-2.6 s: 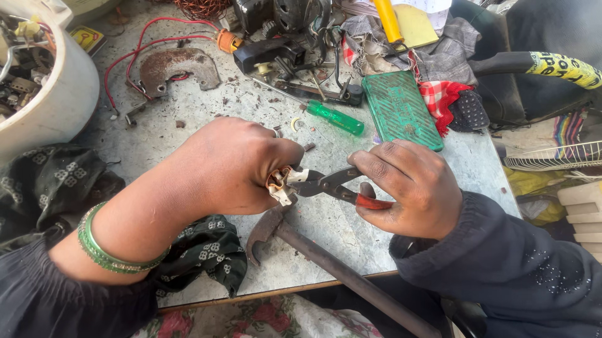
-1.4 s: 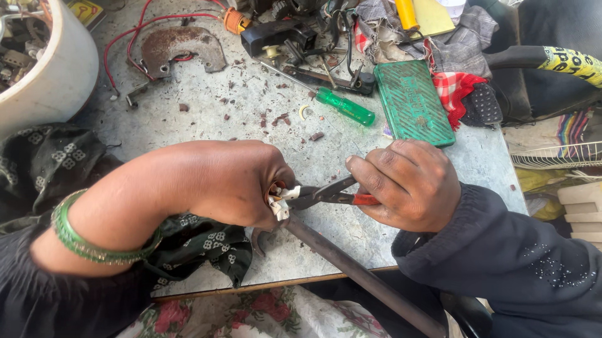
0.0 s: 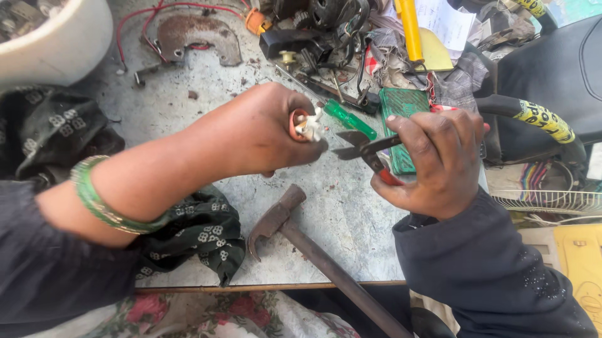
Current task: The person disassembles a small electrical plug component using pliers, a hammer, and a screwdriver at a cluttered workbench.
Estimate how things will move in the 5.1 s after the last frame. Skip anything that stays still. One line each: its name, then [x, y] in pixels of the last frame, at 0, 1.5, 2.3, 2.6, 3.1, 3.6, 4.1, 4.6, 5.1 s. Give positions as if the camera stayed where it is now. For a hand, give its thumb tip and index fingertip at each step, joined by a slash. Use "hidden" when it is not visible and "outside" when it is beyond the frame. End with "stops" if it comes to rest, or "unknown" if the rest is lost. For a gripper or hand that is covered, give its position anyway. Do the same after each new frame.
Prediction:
round orange plug socket: [299, 125] [310, 148] [315, 139] [306, 125] [318, 136] [306, 141] [299, 162] [312, 164] [307, 149]
broken white plastic piece: [312, 124] [323, 139] [337, 133] [329, 115] [339, 121] [326, 130] [313, 153] [330, 150] [331, 163]
red-handled cutting pliers: [367, 149] [350, 162] [371, 170] [378, 154] [366, 152] [377, 155] [354, 155] [362, 157] [358, 183]
left hand: [320, 160]/[305, 161] [311, 149]/[299, 137] [338, 144]/[325, 126] [333, 135]/[316, 118] [337, 159]/[320, 138] [326, 170]/[298, 169] [301, 192]/[270, 176] [302, 146]/[295, 139] [318, 116]/[308, 124]
right hand: [378, 166]/[390, 120] [375, 206]/[370, 153] [394, 227]/[352, 185] [388, 197]/[396, 139] [372, 190]/[389, 134] [387, 178]/[412, 131] [388, 149]/[379, 137] [383, 197]/[383, 140] [389, 233]/[346, 184]

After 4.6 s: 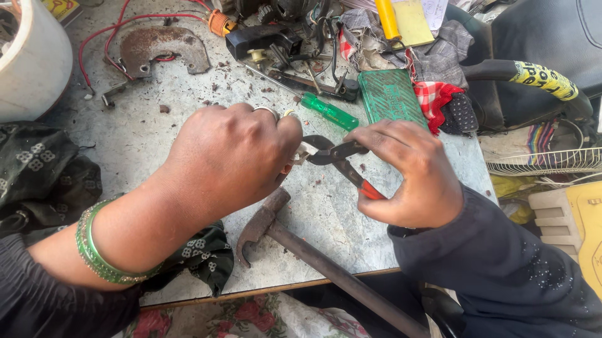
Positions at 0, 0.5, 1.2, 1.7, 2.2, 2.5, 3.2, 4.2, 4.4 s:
round orange plug socket: [286, 169] [277, 155] [263, 134] [274, 164] [283, 164] [282, 165] [269, 152] [280, 158] [273, 143]
broken white plastic piece: [303, 152] [303, 166] [284, 132] [295, 165] [303, 147] [304, 146] [289, 152] [301, 176] [325, 240]
red-handled cutting pliers: [336, 155] [336, 183] [341, 157] [337, 174] [337, 166] [342, 166] [345, 157] [348, 174] [347, 162]
left hand: [274, 152]/[265, 146] [279, 122]/[268, 131] [280, 147]/[260, 132] [289, 201]/[276, 192] [275, 159]/[267, 160] [287, 119]/[271, 124] [287, 178]/[269, 161] [278, 142]/[270, 136] [287, 145]/[263, 135]
right hand: [364, 193]/[353, 136] [371, 231]/[325, 184] [359, 190]/[360, 129] [362, 196]/[361, 147] [364, 212]/[353, 157] [382, 224]/[338, 198] [359, 181]/[367, 130] [368, 221]/[340, 166] [360, 201]/[358, 143]

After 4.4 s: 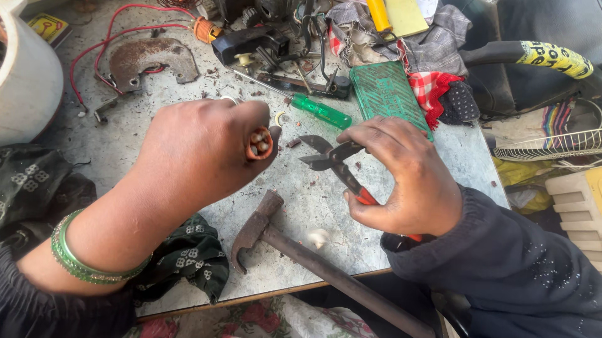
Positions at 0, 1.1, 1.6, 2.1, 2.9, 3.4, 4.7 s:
round orange plug socket: [260, 144] [296, 176] [269, 150] [269, 147] [268, 142] [283, 144] [290, 133]
broken white plastic piece: [319, 238] [347, 183] [296, 142] hidden hidden hidden hidden
red-handled cutting pliers: [334, 159] [316, 180] [316, 180] [316, 168] [331, 187] [314, 163] [306, 165]
left hand: [274, 145]/[249, 136] [309, 199]/[317, 168] [291, 166]/[287, 132] outside [285, 166]/[289, 122] [284, 174]/[305, 108] [271, 138]/[300, 109]
right hand: [354, 196]/[346, 138] [358, 201]/[363, 183] [345, 196]/[331, 152] [341, 198]/[329, 156] [377, 220]/[356, 152] [349, 208]/[346, 137] [343, 205]/[330, 152]

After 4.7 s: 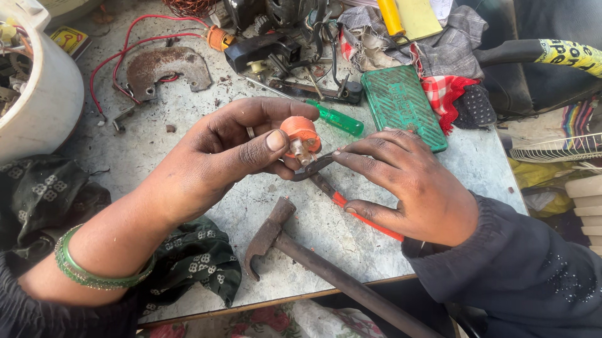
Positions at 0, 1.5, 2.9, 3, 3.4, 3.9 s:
round orange plug socket: [300, 137] [270, 144] [279, 154] [282, 153] [285, 153] [277, 154]
red-handled cutting pliers: [315, 169] [268, 171] stops
claw hammer: [322, 268] [317, 251] [385, 167] [375, 179] [336, 169] [300, 198]
left hand: [282, 142]/[309, 115] [269, 162]/[273, 134] [272, 176]/[280, 148] [275, 176]/[282, 147] [278, 177]/[282, 147] [270, 176]/[277, 145]
right hand: [350, 209]/[337, 156] [347, 280]/[318, 234] [382, 200]/[373, 135] [400, 180]/[415, 105] [367, 192]/[353, 175] [359, 198]/[334, 157]

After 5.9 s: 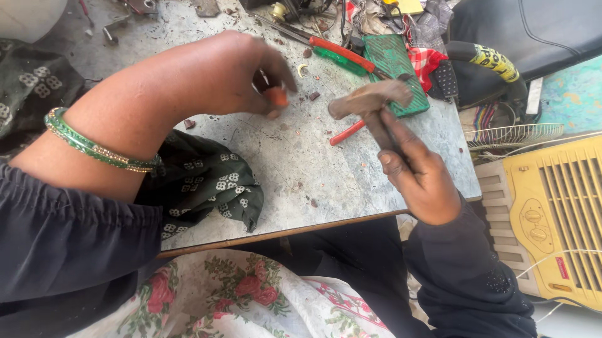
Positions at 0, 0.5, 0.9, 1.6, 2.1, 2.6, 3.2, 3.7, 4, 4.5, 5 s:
round orange plug socket: [275, 98] [309, 96] [308, 92] outside outside outside outside outside outside outside [212, 5]
red-handled cutting pliers: [390, 83] [390, 83] [390, 83] [390, 83] [390, 83] [390, 83] [386, 95] [370, 99] [379, 89] [367, 77] [383, 103]
claw hammer: [386, 139] [348, 158] [358, 163] [307, 144] [307, 144] [310, 140] [322, 129] stops
green-handled screwdriver: [324, 52] [324, 52] [324, 52] [324, 52] [324, 52] [324, 52] [324, 52] [324, 52] [324, 52] [324, 52] [324, 68]
green ridged flat case: [395, 73] [395, 73] [395, 73] [395, 73] [395, 73] [395, 73] [395, 73] [408, 79] [414, 84] [406, 83] [406, 83]
left hand: [275, 111]/[292, 89] [292, 115]/[319, 85] [297, 113]/[313, 81] outside outside outside outside outside outside outside outside/[226, 2]
right hand: [384, 159]/[387, 115] [351, 186]/[341, 151] [400, 204]/[399, 168] [442, 168]/[439, 140] [309, 88]/[309, 55] [295, 191]/[275, 152] [364, 117]/[377, 78] [337, 126]/[344, 107] [333, 114]/[345, 96] [330, 84]/[324, 70] [313, 90]/[318, 70]

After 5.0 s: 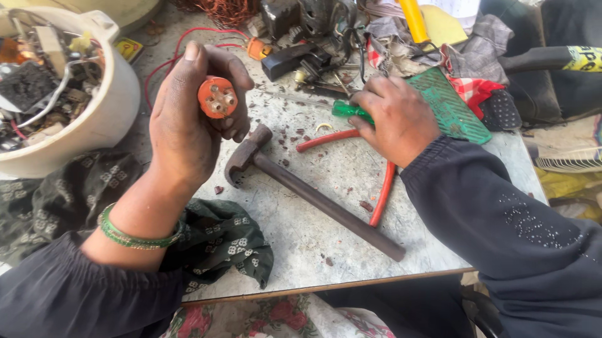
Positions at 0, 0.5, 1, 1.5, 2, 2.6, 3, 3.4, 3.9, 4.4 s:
round orange plug socket: [217, 98] [211, 86] [223, 92] [226, 93] [252, 109] [270, 133] [287, 130] [308, 133] [314, 138] [326, 163]
green-handled screwdriver: [343, 110] [354, 115] [344, 127] stops
flat dark metal bar: [327, 91] [327, 91] [337, 94] [342, 114] [336, 110] [354, 156] [347, 165] [367, 113] [341, 103] [341, 103]
left hand: [180, 45]/[232, 88] [175, 37]/[230, 81] [195, 47]/[241, 81] [202, 49]/[241, 81] [235, 68]/[270, 96] [253, 91]/[288, 124] [270, 103]/[298, 117] [305, 135]/[310, 107] [303, 132]/[316, 111] [329, 188]/[326, 150]
right hand: [353, 121]/[355, 100] [361, 125]/[363, 109] [374, 115]/[361, 97] [364, 116]/[368, 102] [356, 117]/[364, 105] [366, 176]/[353, 153] [362, 184]/[346, 160] [383, 136]/[373, 115] [359, 158]/[349, 129] [347, 181]/[349, 156]

